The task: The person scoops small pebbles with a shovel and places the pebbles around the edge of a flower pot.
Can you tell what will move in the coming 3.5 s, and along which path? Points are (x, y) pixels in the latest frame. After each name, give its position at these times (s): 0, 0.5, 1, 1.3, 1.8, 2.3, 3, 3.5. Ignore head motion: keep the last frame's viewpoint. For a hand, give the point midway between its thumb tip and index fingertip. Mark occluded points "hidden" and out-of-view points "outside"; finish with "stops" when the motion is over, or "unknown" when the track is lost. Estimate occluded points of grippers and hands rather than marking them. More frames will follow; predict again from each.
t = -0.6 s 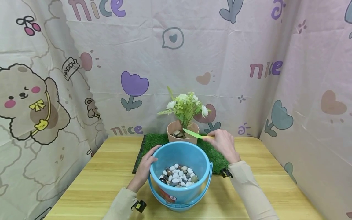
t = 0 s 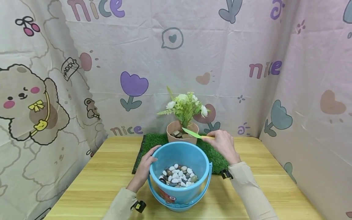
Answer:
green toy shovel with yellow handle: (197, 136) (203, 133) (210, 136) (214, 142) (219, 149) (221, 155) (221, 167) (221, 169)
right hand: (202, 139) (205, 138) (212, 144) (216, 151) (220, 156) (221, 161) (220, 182) (219, 183)

